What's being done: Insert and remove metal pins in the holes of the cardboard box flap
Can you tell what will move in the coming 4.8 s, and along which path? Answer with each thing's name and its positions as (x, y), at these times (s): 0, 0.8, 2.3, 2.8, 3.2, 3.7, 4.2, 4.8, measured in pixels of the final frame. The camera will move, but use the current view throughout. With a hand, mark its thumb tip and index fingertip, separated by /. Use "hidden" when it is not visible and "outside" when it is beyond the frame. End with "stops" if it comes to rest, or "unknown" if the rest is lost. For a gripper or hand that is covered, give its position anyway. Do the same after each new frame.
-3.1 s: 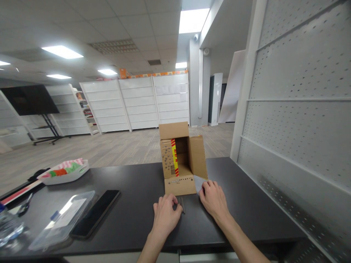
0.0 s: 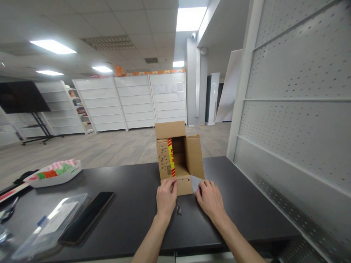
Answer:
metal pin: (178, 207) (178, 207) (170, 197) (165, 194) (172, 182) (175, 178) stops
left hand: (175, 183)/(178, 181) (173, 193)/(175, 193) (169, 197)/(170, 202) (167, 193)/(168, 193) (172, 182)/(175, 182) (175, 179)/(178, 178) (177, 181)/(180, 179) (178, 181)/(181, 179)

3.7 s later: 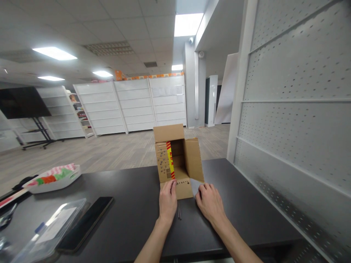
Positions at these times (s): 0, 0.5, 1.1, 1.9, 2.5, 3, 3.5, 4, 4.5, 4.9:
metal pin: (178, 210) (178, 210) (178, 210) (178, 210) (178, 210) (174, 210) (164, 205) (160, 205) (169, 188) (174, 180)
left hand: (174, 183)/(177, 182) (176, 185)/(179, 182) (177, 185)/(180, 182) (175, 185)/(177, 185) (173, 200)/(175, 199) (172, 213)/(174, 210) (161, 209)/(163, 208) (156, 206)/(157, 211) (173, 186)/(170, 184) (175, 180)/(175, 178)

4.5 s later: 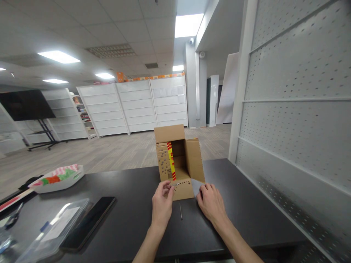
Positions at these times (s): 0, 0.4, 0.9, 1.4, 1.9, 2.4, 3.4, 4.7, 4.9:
metal pin: (169, 188) (175, 180) (176, 180) (179, 183) (179, 184) (180, 184) (180, 184) hidden hidden
metal pin: (181, 211) (181, 211) (181, 211) (181, 211) (181, 211) (181, 211) (165, 216) (180, 181) (181, 181)
left hand: (173, 186)/(171, 184) (176, 180)/(176, 178) (178, 181)/(179, 180) (180, 185)/(183, 183) (179, 186)/(182, 183) (178, 199)/(176, 200) (161, 216)/(163, 219) (180, 182)/(183, 179) (180, 182)/(183, 179)

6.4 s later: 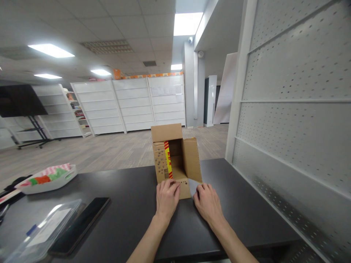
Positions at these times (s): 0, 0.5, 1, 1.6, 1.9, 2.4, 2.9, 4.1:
left hand: (178, 186)/(180, 184) (176, 191)/(179, 183) (178, 194)/(182, 185) (178, 194)/(182, 185) (177, 194)/(181, 183) (176, 196)/(179, 184) (166, 195)/(169, 185) (164, 189)/(165, 187)

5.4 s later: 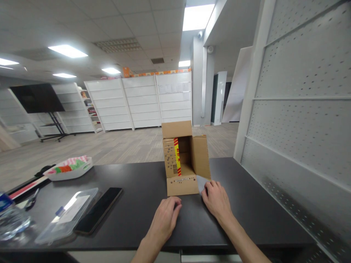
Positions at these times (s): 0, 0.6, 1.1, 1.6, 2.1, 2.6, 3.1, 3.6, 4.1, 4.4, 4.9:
metal pin: (179, 180) (179, 180) (179, 180) (179, 180) (179, 180) (179, 180) (176, 181) (177, 181) (175, 182) (176, 197) hidden
left hand: (178, 206)/(181, 206) (179, 207)/(184, 206) (178, 208)/(183, 208) (176, 209)/(181, 210) (174, 210)/(179, 211) (173, 195)/(176, 191) (175, 184)/(175, 181) (176, 183)/(175, 182) (174, 183)/(175, 183) (176, 196)/(178, 197) (180, 208)/(183, 210)

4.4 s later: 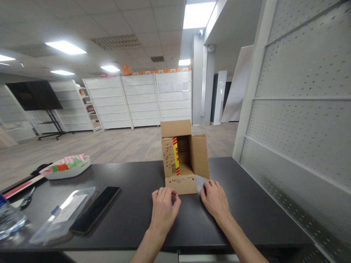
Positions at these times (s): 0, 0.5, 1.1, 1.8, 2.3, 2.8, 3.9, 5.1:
left hand: (174, 196)/(176, 196) (178, 207)/(181, 209) (179, 206)/(182, 208) (177, 205)/(180, 201) (173, 203)/(175, 202) (171, 202)/(174, 202) (181, 214)/(174, 203) (181, 214)/(174, 203)
right hand: (204, 188)/(204, 190) (205, 188)/(205, 190) (205, 188)/(205, 190) (205, 188)/(204, 190) (205, 188)/(204, 191) (204, 188)/(204, 191) (178, 191)/(170, 181) (177, 186)/(172, 185)

